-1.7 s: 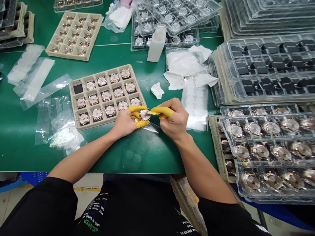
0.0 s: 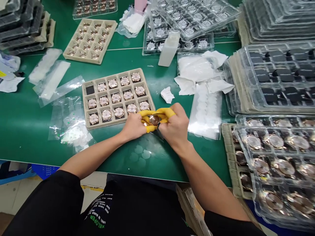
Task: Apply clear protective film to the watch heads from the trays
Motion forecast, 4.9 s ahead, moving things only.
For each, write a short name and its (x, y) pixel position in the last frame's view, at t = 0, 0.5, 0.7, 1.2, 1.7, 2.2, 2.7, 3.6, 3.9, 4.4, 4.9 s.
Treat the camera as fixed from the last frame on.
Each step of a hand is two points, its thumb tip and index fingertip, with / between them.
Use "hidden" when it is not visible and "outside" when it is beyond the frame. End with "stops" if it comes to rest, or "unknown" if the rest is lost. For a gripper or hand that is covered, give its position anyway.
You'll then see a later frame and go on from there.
small yellow scraper card: (168, 103) (175, 93) stops
right hand: (165, 117)/(158, 115) (166, 110)/(165, 104) (161, 110)/(159, 106) (159, 117)/(158, 108) (156, 117)/(156, 112) (157, 117)/(154, 116) (157, 118)/(157, 108) (157, 117)/(157, 112) (155, 118)/(156, 114) (159, 118)/(158, 117) (160, 118)/(161, 118)

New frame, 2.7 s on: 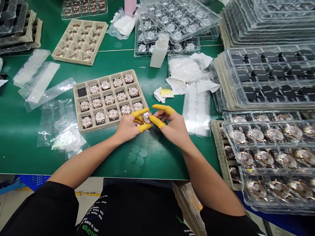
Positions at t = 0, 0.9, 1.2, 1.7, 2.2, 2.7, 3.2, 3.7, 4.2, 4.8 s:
small yellow scraper card: (167, 93) (167, 93) (167, 93) (167, 93) (167, 93) (167, 93) (167, 93) (167, 93) (166, 92) (156, 118)
right hand: (151, 118)/(151, 108) (152, 118)/(151, 113) (150, 119)/(150, 115) (153, 118)/(152, 118) (155, 118)/(155, 118) (152, 118)/(153, 120) (154, 119)/(152, 119) (156, 113)/(156, 114) (169, 98)/(166, 89) (163, 118)/(154, 119)

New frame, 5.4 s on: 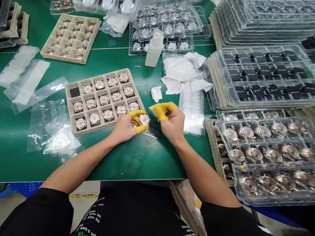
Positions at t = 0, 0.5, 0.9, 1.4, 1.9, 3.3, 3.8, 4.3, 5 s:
rose-gold watch head: (144, 119) (143, 119) (143, 118) (143, 119) (78, 88) hidden hidden hidden hidden
small yellow scraper card: (154, 109) (150, 114) (153, 118) (170, 96) stops
beige tray of rose-gold watch heads: (104, 101) (104, 101) (104, 101) (104, 101) (104, 101) (277, 133) (271, 144) (264, 154) (264, 154)
clear tray of silver watch heads: (108, 5) (108, 5) (108, 5) (108, 5) (108, 5) (108, 5) (108, 5) (108, 5) (97, 39)
metal tweezers: (150, 132) (148, 132) (148, 133) (148, 133) (144, 131) (142, 115) (142, 118) (143, 121) (144, 120)
left hand: (147, 129)/(147, 114) (147, 128)/(147, 115) (147, 129)/(146, 114) (148, 129)/(147, 112) (144, 127)/(144, 122) (142, 119)/(142, 112) (142, 120)/(142, 112) (142, 121)/(145, 116) (143, 124)/(148, 118)
right hand: (155, 109)/(155, 111) (153, 116)/(150, 115) (154, 115)/(151, 114) (142, 119)/(143, 110) (79, 87)/(79, 85) outside/(306, 173) unknown

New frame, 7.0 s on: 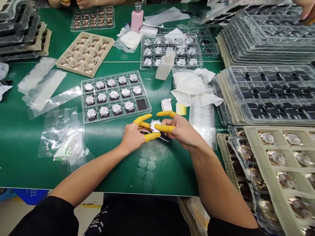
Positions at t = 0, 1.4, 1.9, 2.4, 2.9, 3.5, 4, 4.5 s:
small white wiping cloth: (166, 105) (149, 124) (151, 123) (166, 114) stops
metal tweezers: (157, 136) hidden hidden (158, 128) (160, 130) (162, 138) stops
right hand: (153, 130)/(156, 117) (155, 127)/(155, 126) (155, 127)/(153, 126) (165, 122)/(162, 113) (166, 129)/(164, 129) (156, 128)/(157, 127) (156, 129)/(156, 127) (154, 129)/(155, 128)

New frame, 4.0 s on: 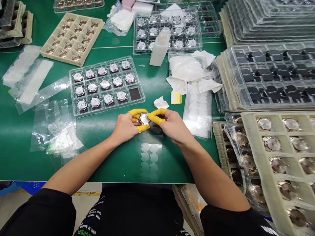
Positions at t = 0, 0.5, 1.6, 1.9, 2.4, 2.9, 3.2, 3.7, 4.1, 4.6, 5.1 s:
silver watch head: (145, 119) (145, 119) (145, 118) (145, 118) (146, 119) (142, 89) (140, 91) (137, 93) (134, 95) stops
silver watch head: (122, 96) (122, 96) (122, 96) (122, 96) (122, 96) (122, 96) (122, 96) (121, 99) (146, 117) (143, 116) (143, 118)
small white wiping cloth: (161, 103) (161, 103) (161, 103) (161, 103) (161, 103) (161, 103) (161, 103) (161, 103) (161, 103) (158, 105) (142, 121)
right hand: (147, 119)/(148, 118) (145, 119)/(147, 118) (167, 97)/(169, 113) (143, 118)/(145, 114) (143, 113)/(150, 122) (140, 85)/(142, 87) (124, 93)/(127, 91) (122, 99)/(123, 95) (139, 116)/(146, 107) (157, 103)/(157, 101) (144, 118)/(144, 117)

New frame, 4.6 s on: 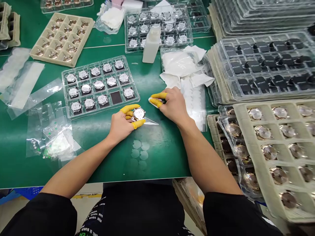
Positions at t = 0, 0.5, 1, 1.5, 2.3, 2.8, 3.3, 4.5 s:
silver watch head: (139, 114) (139, 116) (140, 114) (141, 114) (145, 121) (140, 114) stops
small white wiping cloth: (153, 102) (137, 118) (137, 118) (152, 104) stops
left hand: (145, 122)/(140, 107) (145, 125)/(142, 110) (145, 124)/(141, 109) (146, 123)/(141, 107) (150, 132)/(147, 115) (145, 123)/(141, 108) stops
right hand: (152, 100)/(152, 98) (140, 115)/(140, 114) (139, 113)/(139, 113) (147, 118)/(142, 110) (149, 108)/(148, 110) (145, 109)/(147, 109) (139, 115)/(141, 114) (152, 101)/(156, 99)

